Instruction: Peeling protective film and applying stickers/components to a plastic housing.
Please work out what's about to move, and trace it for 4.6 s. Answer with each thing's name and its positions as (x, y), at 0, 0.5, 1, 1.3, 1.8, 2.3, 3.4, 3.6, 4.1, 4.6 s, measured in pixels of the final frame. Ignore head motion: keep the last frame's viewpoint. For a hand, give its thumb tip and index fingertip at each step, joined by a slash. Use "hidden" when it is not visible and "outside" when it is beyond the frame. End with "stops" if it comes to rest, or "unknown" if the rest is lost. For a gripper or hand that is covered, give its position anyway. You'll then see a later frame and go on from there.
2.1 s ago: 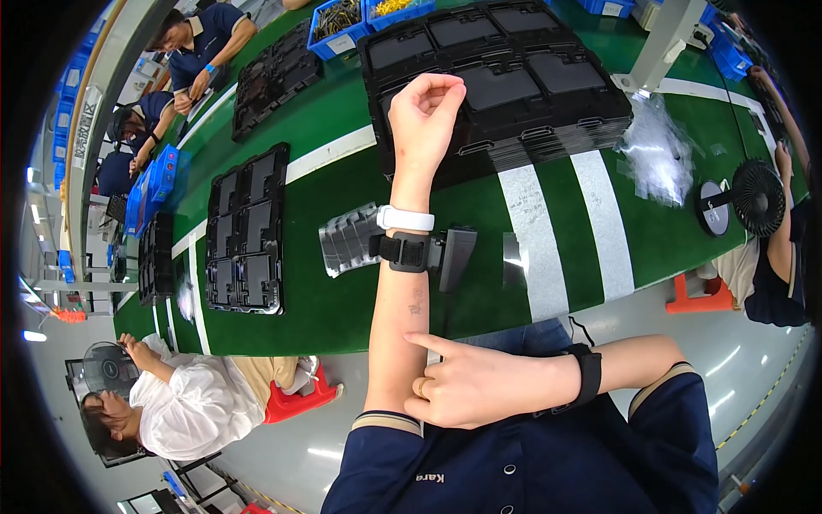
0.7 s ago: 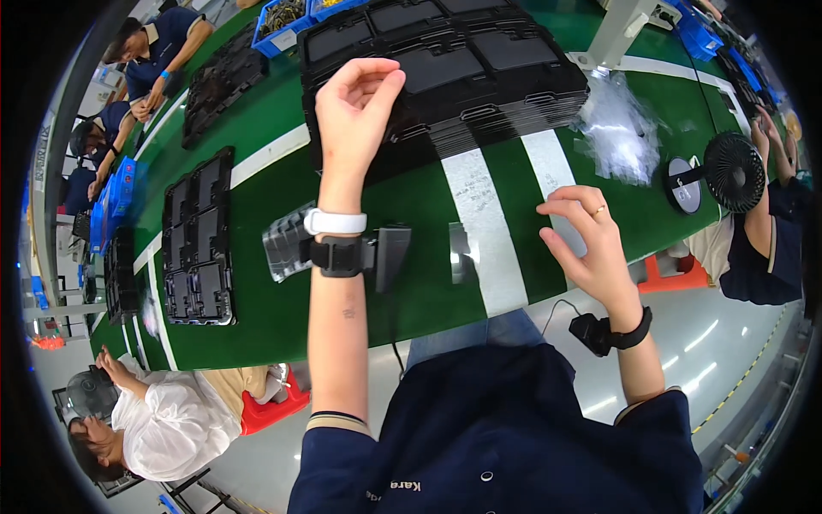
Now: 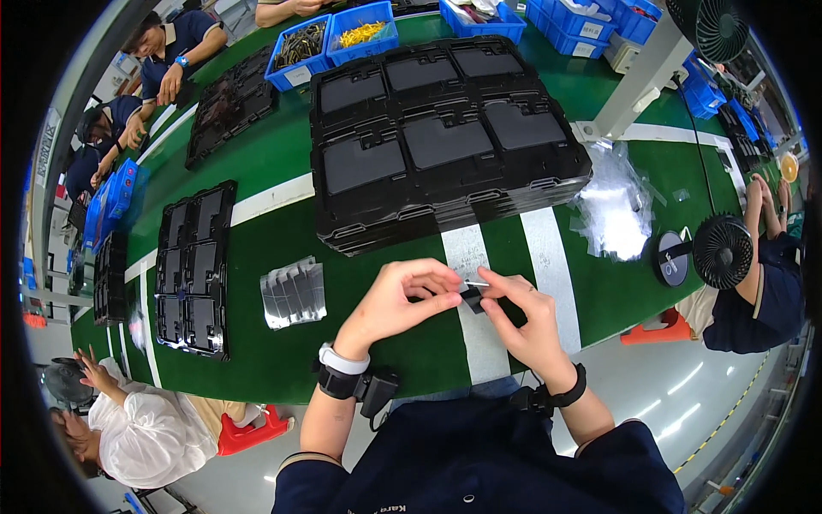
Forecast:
black notched plastic housing: (524, 125) (524, 125) (524, 125) (524, 125) (534, 132) (446, 256) (450, 258) (460, 261) (486, 300) (514, 309)
narrow clear sticker backing strip: (471, 297) (470, 295) (460, 284) (454, 281) (463, 304) (461, 303) (461, 303) (461, 303) (464, 305) (467, 307)
left hand: (452, 296)/(456, 281) (465, 299)/(464, 294) (446, 283)/(443, 270) (438, 278)/(433, 263) (450, 292)/(451, 279) (427, 257)/(423, 237) (430, 261)/(427, 251) (441, 269)/(439, 261) (459, 295)/(466, 296) (457, 306)/(455, 288)
right hand: (482, 304)/(480, 278) (480, 301)/(484, 290) (595, 249)/(601, 231) (575, 154)/(576, 127) (539, 144)/(545, 124) (459, 260)/(456, 241) (459, 261)/(459, 245) (468, 260)/(460, 232) (503, 285)/(483, 258) (513, 345)/(501, 301)

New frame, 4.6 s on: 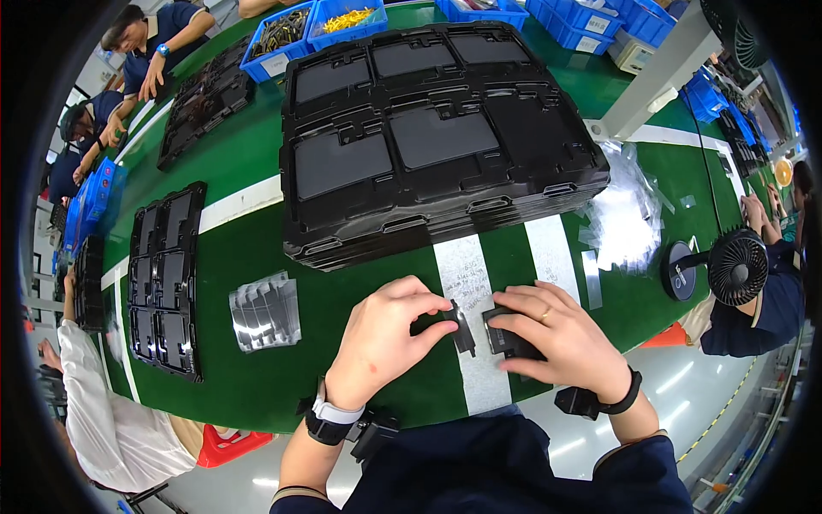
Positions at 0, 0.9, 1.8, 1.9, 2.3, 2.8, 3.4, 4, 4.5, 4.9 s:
black notched plastic housing: (516, 334) (511, 351) (498, 325) (459, 299) (434, 275) (419, 267) (424, 297) (424, 287) (409, 296) (411, 295)
narrow clear sticker backing strip: (461, 329) (469, 342) (464, 308) (447, 289) (438, 273) (428, 259) (431, 276) (441, 273) (428, 280) (431, 285)
left hand: (449, 326)/(447, 307) (461, 341)/(458, 316) (469, 343)/(453, 311) (449, 315)/(440, 294) (431, 282)/(427, 264) (417, 272)/(407, 253) (422, 293)/(417, 271) (409, 284)/(403, 278) (391, 295)/(388, 282) (401, 293)/(392, 290)
right hand: (513, 369)/(500, 323) (511, 395)/(493, 350) (480, 372)/(483, 299) (463, 344)/(471, 263) (466, 280)/(458, 262) (457, 260)/(450, 246) (446, 277)/(447, 274) (432, 293)/(427, 276) (428, 300)/(423, 288) (426, 309)/(418, 291)

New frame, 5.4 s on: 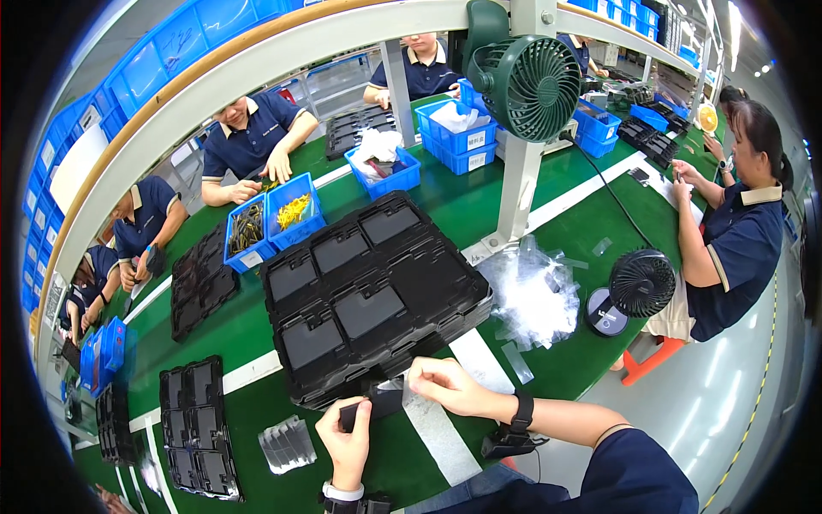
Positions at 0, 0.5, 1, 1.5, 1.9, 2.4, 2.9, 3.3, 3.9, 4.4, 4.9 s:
black notched plastic housing: (374, 406) (377, 415) (376, 417) (378, 419) (381, 432) (405, 388) (407, 398) (409, 352) (434, 269) stops
narrow clear sticker backing strip: (396, 385) (409, 444) (409, 444) (409, 444) (409, 444) (409, 444) (409, 444) (409, 444) (409, 444) hidden hidden
left hand: (364, 403)/(362, 400) (361, 404)/(364, 409) (361, 403)/(365, 410) (367, 407)/(367, 411) (371, 413)/(372, 419) (365, 401)/(380, 389) (392, 412)/(370, 376) (386, 410)/(353, 371) (388, 401)/(386, 388) (376, 396)/(377, 388) (359, 402)/(356, 390)
right hand: (408, 383)/(414, 385) (401, 402)/(384, 383) (400, 406)/(378, 389) (397, 401)/(401, 406) (416, 430)/(401, 422) (408, 400)/(404, 390) (407, 399)/(398, 373) (434, 343)/(433, 312) (446, 298)/(453, 274) (435, 422)/(438, 412) (525, 369)/(529, 336)

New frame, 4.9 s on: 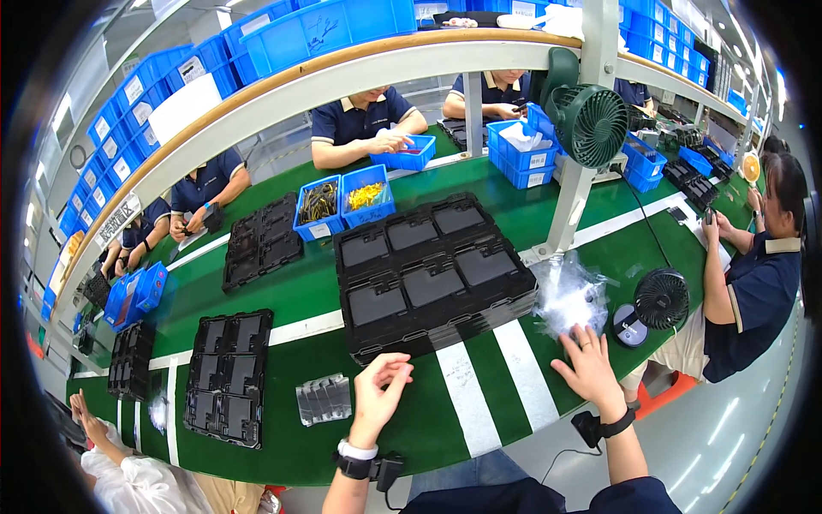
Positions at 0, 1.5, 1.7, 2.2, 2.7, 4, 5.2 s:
black notched plastic housing: (432, 284) (432, 284) (432, 284) (432, 284) (432, 284) (508, 406) hidden
clear sheet with black stickers: hidden (440, 377) (437, 385) (441, 396) (443, 404) (453, 416) (455, 432)
left hand: (404, 369)/(403, 358) (439, 369)/(438, 365) (440, 375)/(439, 369) (447, 387)/(446, 379) (447, 393)/(443, 384) (455, 405)/(454, 395) (464, 417)/(460, 408)
right hand: (552, 367)/(560, 339) (449, 359)/(445, 352) (448, 369)/(447, 362) (485, 346)/(487, 345) (501, 301)/(497, 278) (526, 426)/(520, 413) unknown

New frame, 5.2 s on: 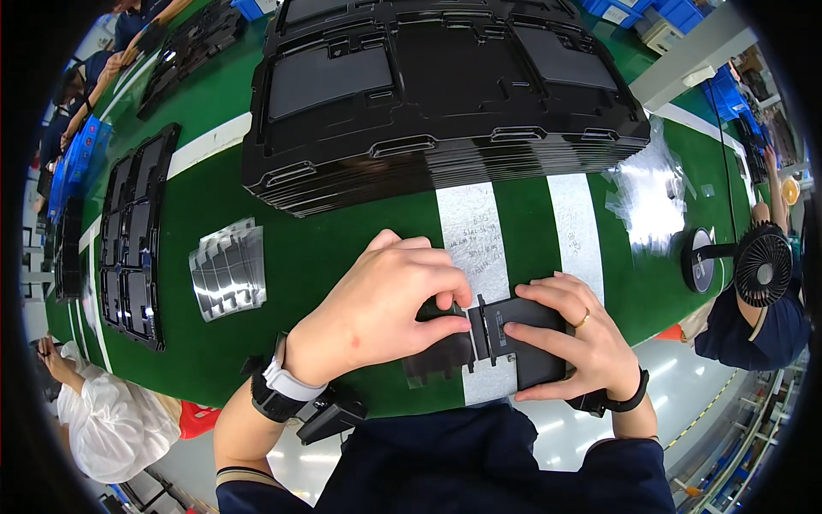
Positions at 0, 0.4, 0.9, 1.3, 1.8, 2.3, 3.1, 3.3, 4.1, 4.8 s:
black notched plastic housing: hidden (535, 327) (460, 195) (445, 210) (447, 231) (449, 223) (449, 211) (467, 210) (466, 241) (397, 206)
clear sheet with black stickers: (443, 350) (453, 329) (338, 169) (423, 106) (454, 137) (459, 117) (461, 120) (492, 153) (481, 285) (494, 129)
left hand: (462, 325)/(459, 308) (473, 322)/(463, 312) (435, 239)/(427, 212) (419, 216)/(409, 172) (419, 230)/(414, 189) (426, 232)/(426, 191) (426, 226)/(421, 215) (434, 237)/(426, 228) (424, 252)/(403, 243) (385, 190)/(385, 175)

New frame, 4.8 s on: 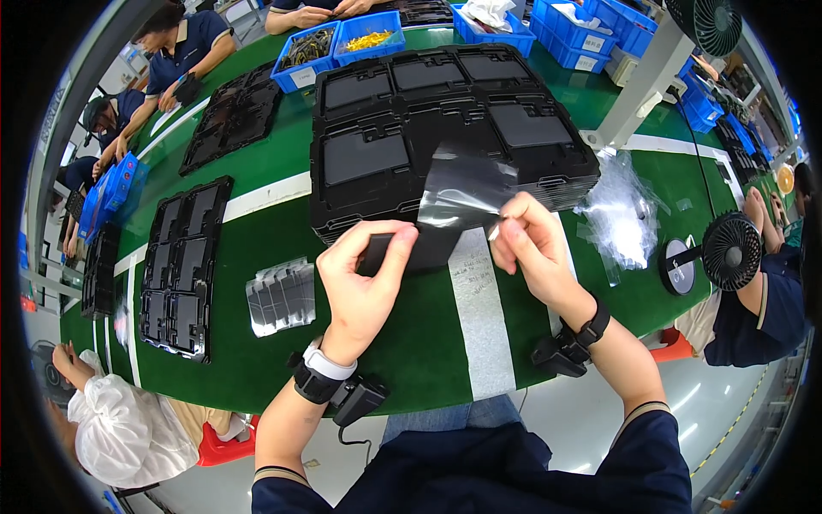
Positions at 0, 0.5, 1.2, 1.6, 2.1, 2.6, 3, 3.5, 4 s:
black notched plastic housing: (414, 249) (430, 257) (431, 260) (432, 264) (431, 263) (432, 284) (444, 307) (460, 258) (467, 267)
clear sheet with black stickers: (466, 190) (453, 350) stops
left hand: (405, 236)/(404, 226) (409, 234)/(412, 236) (414, 236)/(415, 241) (420, 239)/(419, 244) (418, 239)/(416, 243) (429, 250)/(422, 263) (437, 255)/(443, 277) (433, 255)/(430, 212) (438, 268)/(436, 230)
right hand: (499, 227)/(498, 236) (470, 247)/(460, 208) (475, 258)/(460, 227) (465, 262)/(443, 223) (474, 237)/(452, 251) (457, 266)/(485, 281) (471, 285)/(442, 257) (464, 246)/(463, 246) (466, 240)/(471, 254)

